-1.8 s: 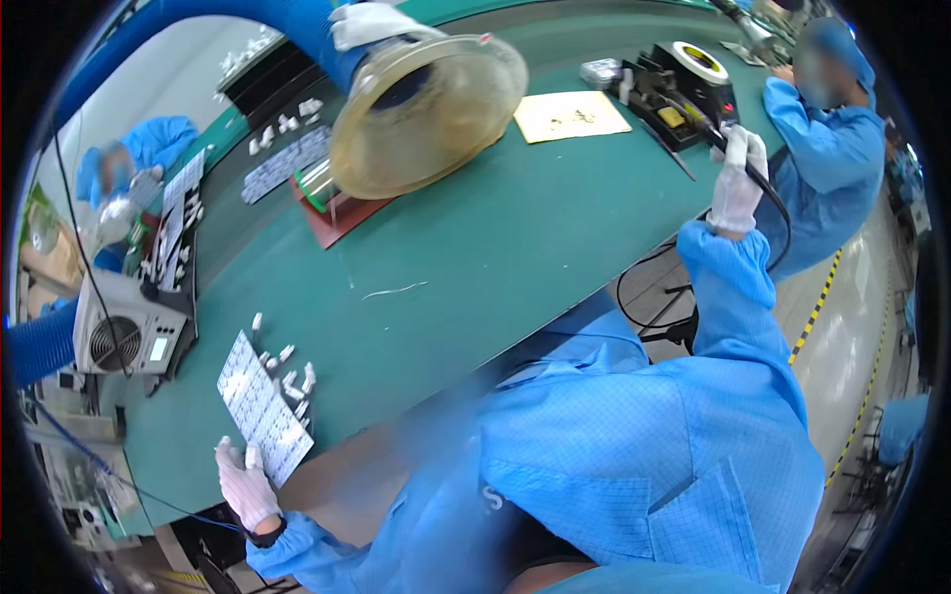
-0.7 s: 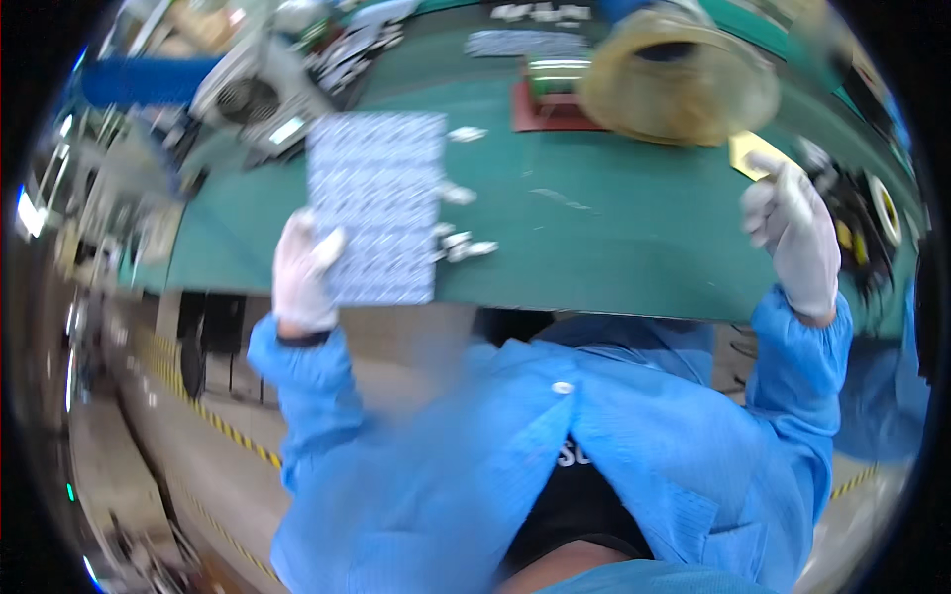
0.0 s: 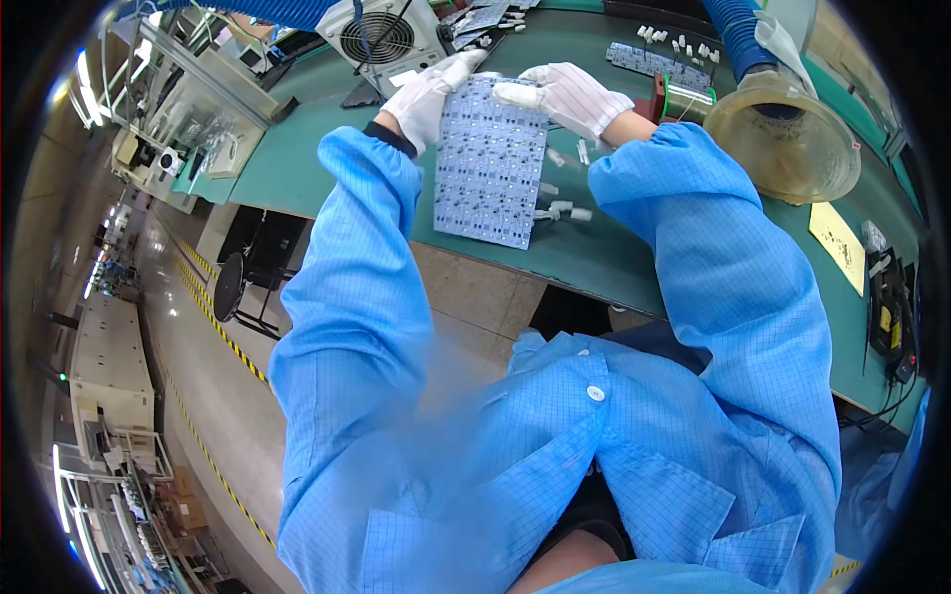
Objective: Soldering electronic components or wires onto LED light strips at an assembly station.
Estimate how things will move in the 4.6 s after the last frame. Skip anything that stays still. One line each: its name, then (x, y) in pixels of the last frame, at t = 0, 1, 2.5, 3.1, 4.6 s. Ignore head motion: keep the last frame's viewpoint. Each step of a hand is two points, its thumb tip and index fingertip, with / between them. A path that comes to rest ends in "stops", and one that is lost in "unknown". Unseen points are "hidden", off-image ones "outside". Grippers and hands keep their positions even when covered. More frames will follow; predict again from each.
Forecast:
left hand: (469, 68)/(483, 66) (486, 111)/(508, 87) (476, 30)/(473, 29) (464, 44)/(451, 40) (506, 111)/(498, 86)
right hand: (519, 95)/(511, 88) (501, 67)/(510, 71) (757, 306)/(764, 289) (750, 316)/(754, 297) (755, 300)/(762, 281)

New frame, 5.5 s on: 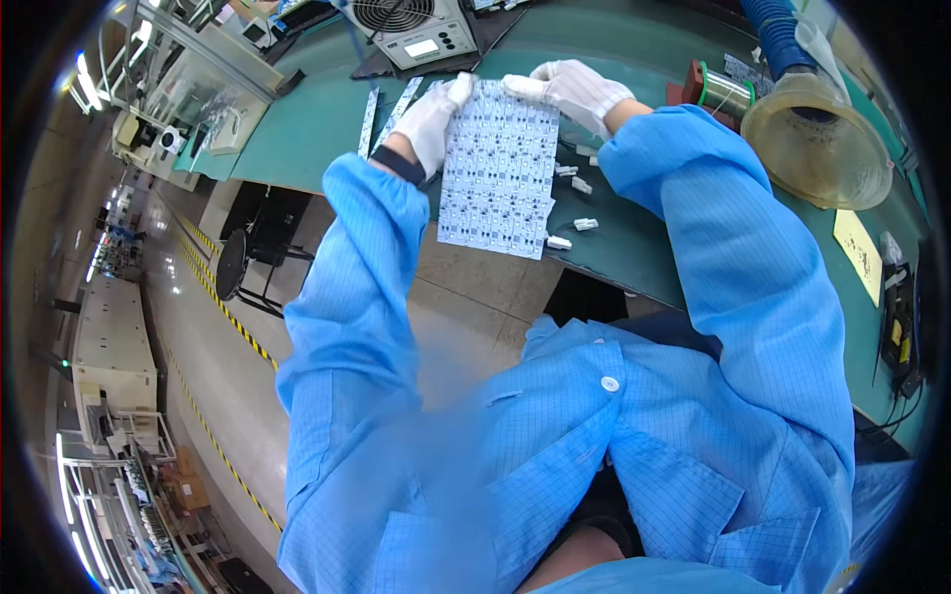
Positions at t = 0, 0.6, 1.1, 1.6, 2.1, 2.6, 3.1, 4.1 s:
LED circuit board panel: (499, 168) (515, 152) (531, 134) (530, 151) (506, 148) hidden hidden hidden
left hand: (470, 100)/(478, 94) (514, 69)/(506, 64) (527, 74)/(532, 55) (535, 98)/(537, 74) (538, 180)/(541, 140) (534, 40)/(532, 9) outside (481, 2)/outside
right hand: (520, 87)/(530, 93) (553, 83)/(570, 76) (538, 42)/(547, 41) (562, 49)/(563, 53) (649, 73)/(649, 67) (795, 322)/(807, 300) (786, 316)/(794, 297) (789, 301)/(792, 290)

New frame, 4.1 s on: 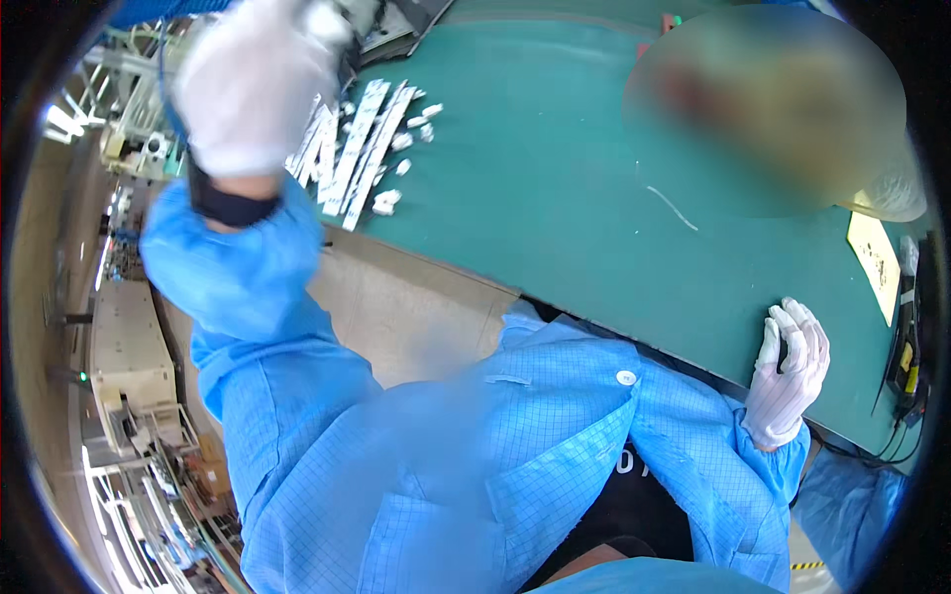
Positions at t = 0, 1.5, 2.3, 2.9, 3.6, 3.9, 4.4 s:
LED strip with three wired connectors: hidden hidden hidden (541, 156) (750, 337) (735, 330) (727, 336)
left hand: (335, 14)/(316, 13) (453, 52)/(465, 55) (464, 64)/(482, 46) (485, 73)/(459, 36) (739, 351)/(754, 296) (752, 348)/(745, 322) (758, 357)/(746, 331)
right hand: (777, 322)/(781, 313) (475, 58)/(499, 52) (479, 51)/(469, 46) (549, 58)/(548, 72) (807, 269)/(816, 204) (756, 411)/(783, 279) (901, 345)/(866, 300)

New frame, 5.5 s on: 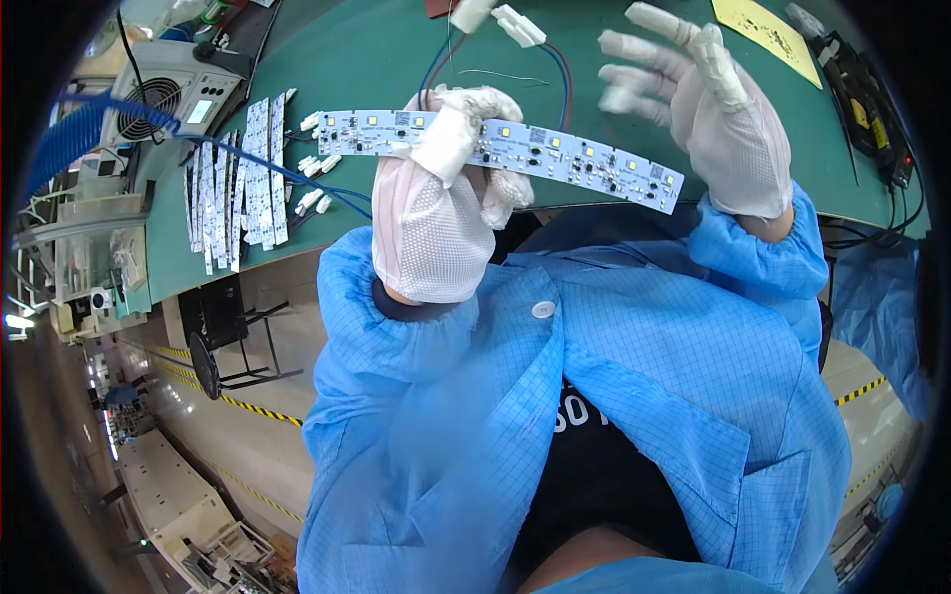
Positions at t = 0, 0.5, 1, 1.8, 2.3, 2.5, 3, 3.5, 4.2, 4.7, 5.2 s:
LED strip with three wired connectors: (502, 144) (492, 134) (483, 125) (539, 96) (552, 108) (547, 111) (551, 117) (538, 97) (351, 17) stops
LED strip with three wired connectors: (278, 168) (278, 168) (278, 168) (278, 168) (278, 168) (278, 168) (278, 168) (278, 168) (278, 168) (254, 170) (175, 177)
left hand: (457, 103)/(501, 107) (451, 97)/(488, 100) (410, 96)/(442, 92) (406, 214)/(323, 65) (446, 169)/(382, 116) (432, 170)/(385, 126) (445, 175)/(395, 141) (335, 115)/(371, 90) (286, 121)/(257, 119) (266, 179)/(249, 175) (209, 160)/(179, 127)
right hand: (674, 22)/(634, 22) (735, 57)/(666, 34) (673, 239)/(657, 56) (678, 127)/(678, 70) (676, 125)/(668, 68) (680, 118)/(665, 73) (700, 118)/(677, 84) (678, 133)/(668, 70) (693, 130)/(672, 89) (701, 125)/(678, 96) (691, 125)/(674, 92)

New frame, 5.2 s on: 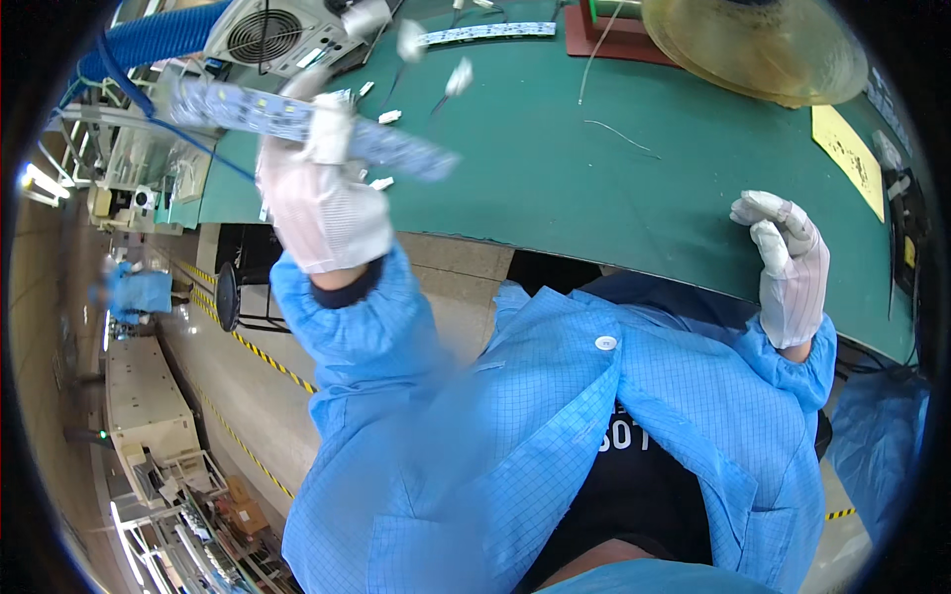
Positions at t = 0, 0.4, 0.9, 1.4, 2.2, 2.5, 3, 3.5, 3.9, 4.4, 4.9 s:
LED strip with three wired connectors: (312, 125) (665, 176) (660, 196) (647, 194) (660, 192) (654, 197) (664, 200) (666, 205) (663, 202) (669, 192) (466, 32)
left hand: (339, 119)/(320, 78) (643, 139)/(654, 127) (611, 154)/(643, 139) (600, 160)/(613, 123) (550, 196)/(523, 133) (581, 230)/(532, 145) (592, 237)/(552, 160) (568, 215)/(554, 174) (556, 202)/(549, 172) (522, 152)/(543, 142) (383, 35)/(382, 28)
right hand: (753, 231)/(748, 197) (705, 263)/(745, 185) (787, 247)/(739, 181) (837, 216)/(752, 137) (751, 253)/(754, 189) (751, 243)/(754, 185) (756, 244)/(757, 187) (777, 243)/(758, 204) (776, 235)/(757, 207) (766, 240)/(760, 192) (770, 232)/(761, 197)

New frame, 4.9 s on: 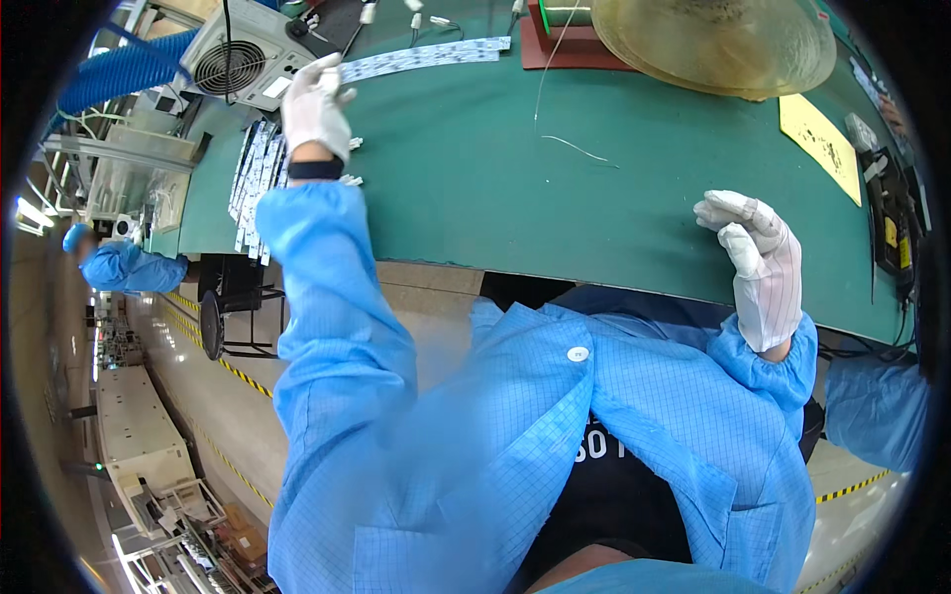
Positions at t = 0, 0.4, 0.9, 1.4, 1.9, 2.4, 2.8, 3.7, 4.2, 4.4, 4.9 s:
LED strip with three wired connectors: (416, 59) (446, 58) stops
LED strip with three wired connectors: hidden hidden (255, 161) (563, 168) (605, 208) (607, 210) (628, 195) (645, 211) (649, 218) (652, 220) (663, 224)
left hand: (338, 69)/(337, 61) (303, 101)/(285, 98) (282, 153)/(255, 163) (574, 149)/(570, 128) (557, 176)/(595, 147) (565, 181)/(594, 146) (622, 239)/(597, 146) (561, 255)/(517, 183) (513, 234)/(498, 164) (512, 236)/(492, 165) (526, 210)/(519, 183)
right hand: (725, 233)/(713, 198) (723, 237)/(713, 206) (721, 233)/(716, 204) (667, 291)/(696, 169) (693, 278)/(697, 207) (707, 281)/(714, 193) (728, 254)/(740, 200) (746, 242)/(746, 189) (753, 264)/(770, 207) (747, 272)/(763, 218) (782, 258)/(767, 232)

